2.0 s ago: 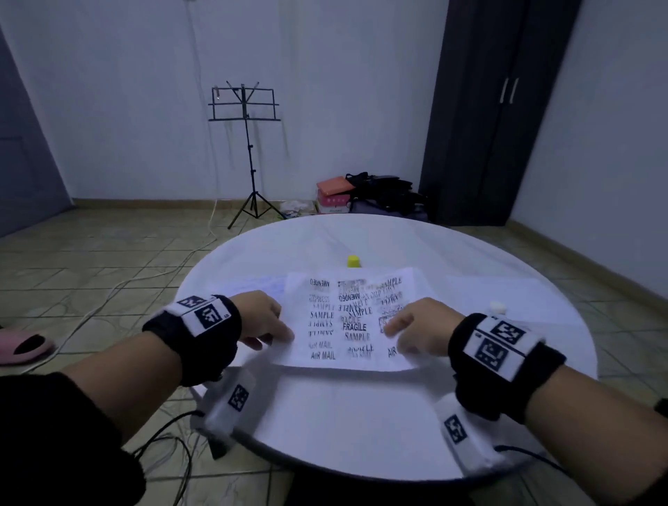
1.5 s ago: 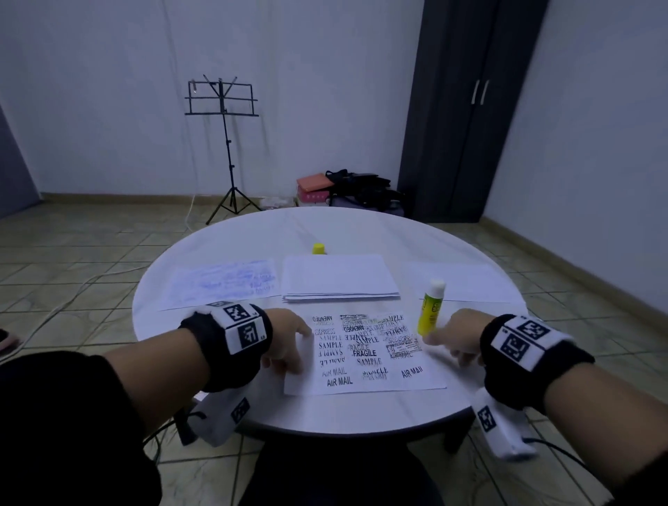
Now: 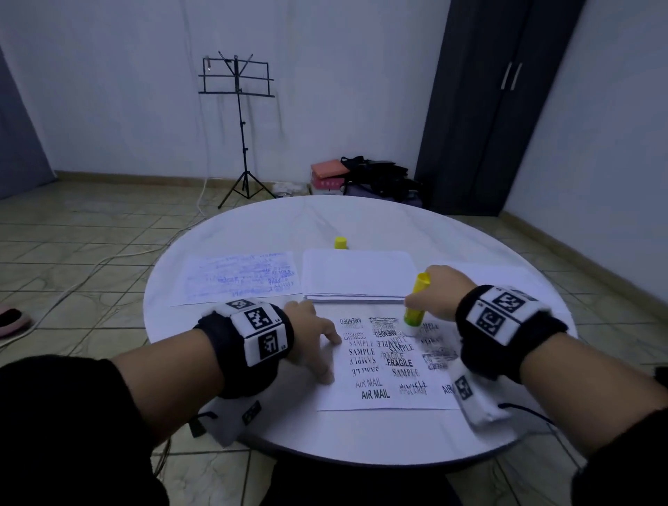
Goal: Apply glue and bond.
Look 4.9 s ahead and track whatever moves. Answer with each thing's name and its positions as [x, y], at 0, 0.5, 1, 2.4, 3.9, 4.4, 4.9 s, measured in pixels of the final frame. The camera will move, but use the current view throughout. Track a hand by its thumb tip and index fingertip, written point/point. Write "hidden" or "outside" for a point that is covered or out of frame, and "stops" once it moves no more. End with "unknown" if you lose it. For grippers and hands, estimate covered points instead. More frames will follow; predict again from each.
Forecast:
yellow glue stick: [416, 303] [358, 308] [363, 364] [484, 334] [484, 327] stops
left hand: [336, 379]/[342, 336] [330, 403]/[326, 312] [323, 403]/[343, 326] [326, 407]/[335, 335] unknown
right hand: [408, 299]/[422, 293] [339, 304]/[365, 306] [343, 363]/[369, 351] [494, 352]/[487, 326] [510, 299]/[509, 295] [507, 297]/[517, 285] [512, 310]/[516, 313]

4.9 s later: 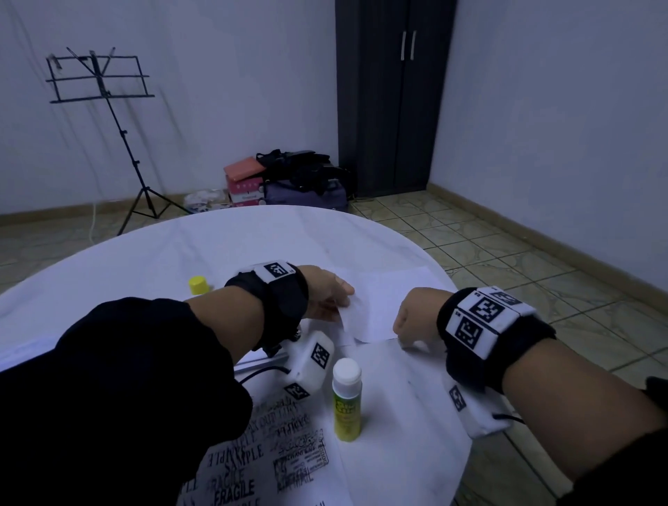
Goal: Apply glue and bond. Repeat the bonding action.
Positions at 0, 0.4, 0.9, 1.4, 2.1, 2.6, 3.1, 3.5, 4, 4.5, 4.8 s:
blank white sheet: [386, 300] [384, 293] [388, 291] [346, 252] [176, 433] outside [214, 497] [215, 495] [218, 499] [219, 495] [223, 492]
left hand: [338, 309]/[350, 296] [341, 315]/[350, 307] [332, 318]/[346, 302] [282, 294]/[305, 260] [70, 503]/[84, 466] outside outside outside outside outside outside
right hand: [403, 341]/[409, 342] [399, 329]/[379, 331] [426, 319]/[431, 301] [421, 253]/[417, 258] [310, 441]/[336, 438] outside/[347, 484] outside/[351, 481] outside/[351, 480] outside outside outside

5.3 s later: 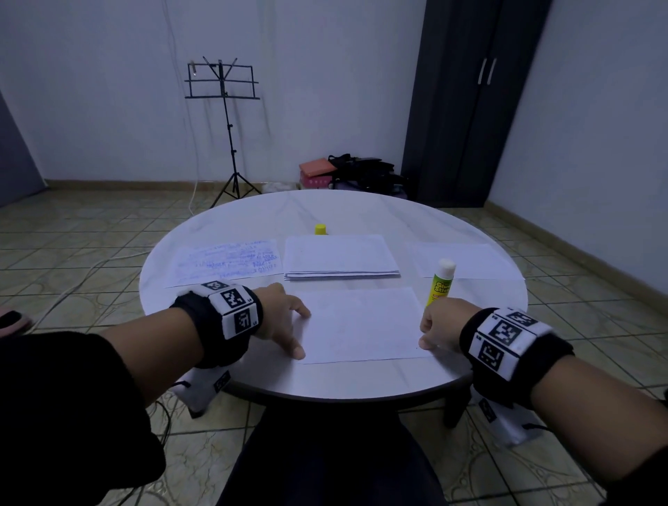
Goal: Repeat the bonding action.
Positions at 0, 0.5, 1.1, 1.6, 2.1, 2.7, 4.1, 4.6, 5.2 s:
blank white sheet: [360, 324] [330, 331] [330, 331] [330, 331] [331, 330] [323, 281] [312, 233] stops
paper with blue handwriting: [224, 261] [224, 261] [224, 261] [224, 261] [224, 261] [224, 261] [224, 261] [224, 261] [213, 246]
left hand: [305, 356]/[307, 313] [266, 364]/[274, 310] [259, 361]/[271, 306] [259, 363]/[273, 299] [295, 326]/[280, 275] [257, 298]/[276, 276] [263, 261]/[249, 250] [189, 265]/[182, 243] [178, 259]/[195, 247]
right hand: [418, 336]/[438, 342] [372, 329]/[385, 324] [337, 363]/[332, 313] [405, 360]/[371, 297] [409, 363]/[368, 307] [366, 301]/[380, 301] [325, 255]/[329, 246] unknown

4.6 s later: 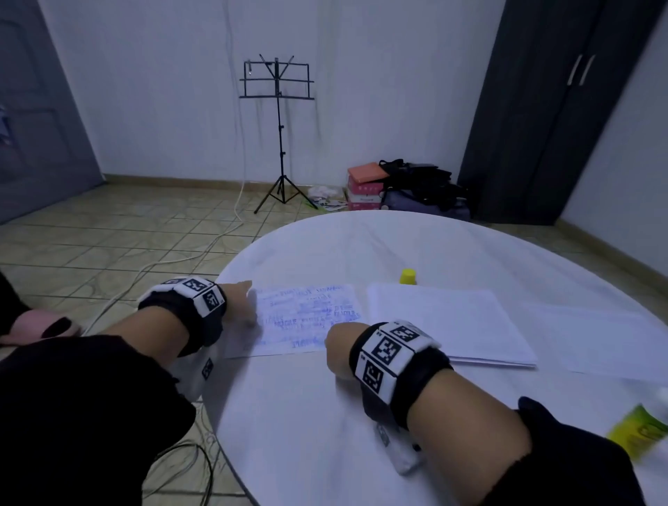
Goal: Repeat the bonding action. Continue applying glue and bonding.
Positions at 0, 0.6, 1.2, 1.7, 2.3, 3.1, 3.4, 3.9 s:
yellow glue stick: [639, 429] [639, 429] [639, 429] [639, 429] [528, 373] [544, 378] [529, 369] [454, 470]
paper with blue handwriting: [296, 318] [294, 314] [398, 365] [454, 436] [473, 433] stops
left hand: [253, 318]/[244, 285] [243, 318]/[263, 300] [331, 388]/[343, 344] [408, 483]/[402, 411] [434, 478]/[423, 421] [426, 495]/[416, 423] outside/[411, 427] outside/[422, 409]

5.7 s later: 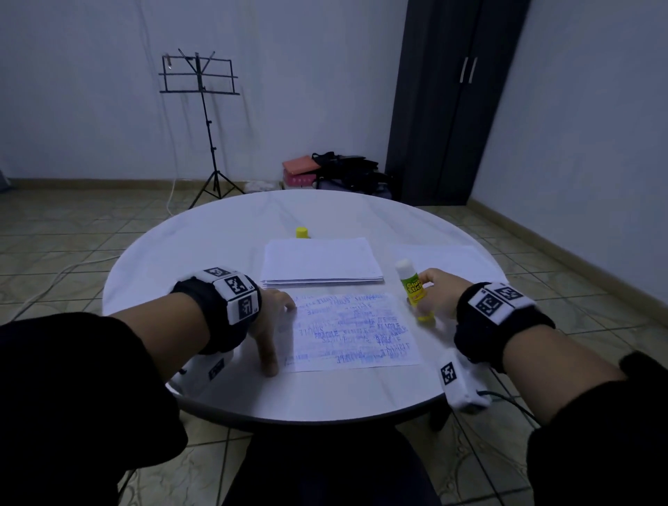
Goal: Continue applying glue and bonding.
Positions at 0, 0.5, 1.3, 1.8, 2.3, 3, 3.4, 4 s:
yellow glue stick: [414, 291] [426, 289] stops
blank white sheet: [440, 260] [440, 260] [440, 260] [446, 256] [451, 252] [400, 174] [341, 241] [335, 328]
left hand: [278, 372]/[291, 306] [278, 370]/[292, 298] [411, 262]/[391, 238] unknown
right hand: [417, 311]/[412, 289] [421, 320]/[427, 302] unknown

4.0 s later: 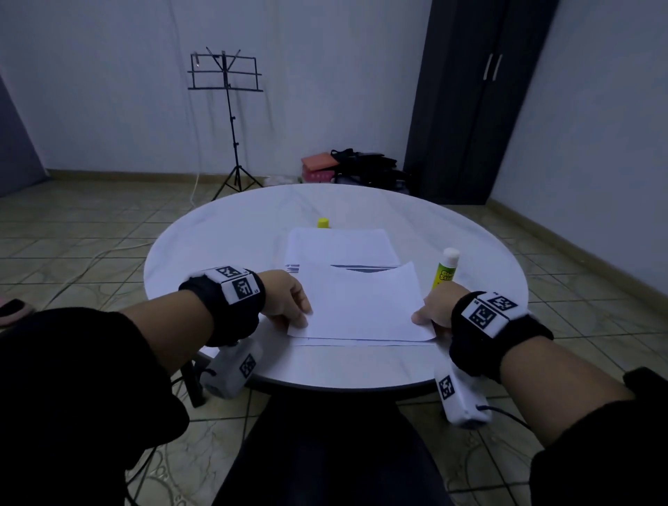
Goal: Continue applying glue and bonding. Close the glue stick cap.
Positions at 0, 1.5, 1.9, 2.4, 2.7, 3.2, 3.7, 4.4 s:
blank white sheet: [358, 303] [361, 307] [361, 307] [361, 312] [350, 315] stops
left hand: [302, 326]/[305, 314] [302, 336]/[303, 318] [300, 337]/[301, 320] [290, 334]/[300, 312] [405, 331]/[394, 297] [330, 343]/[328, 291] [307, 343]/[309, 285] [307, 343]/[307, 295]
right hand: [415, 318]/[434, 318] [421, 329]/[437, 321] [421, 330]/[434, 321] [422, 331]/[417, 309] [420, 329]/[418, 307] [421, 326]/[418, 305] [366, 327]/[347, 318] [398, 339]/[382, 295]

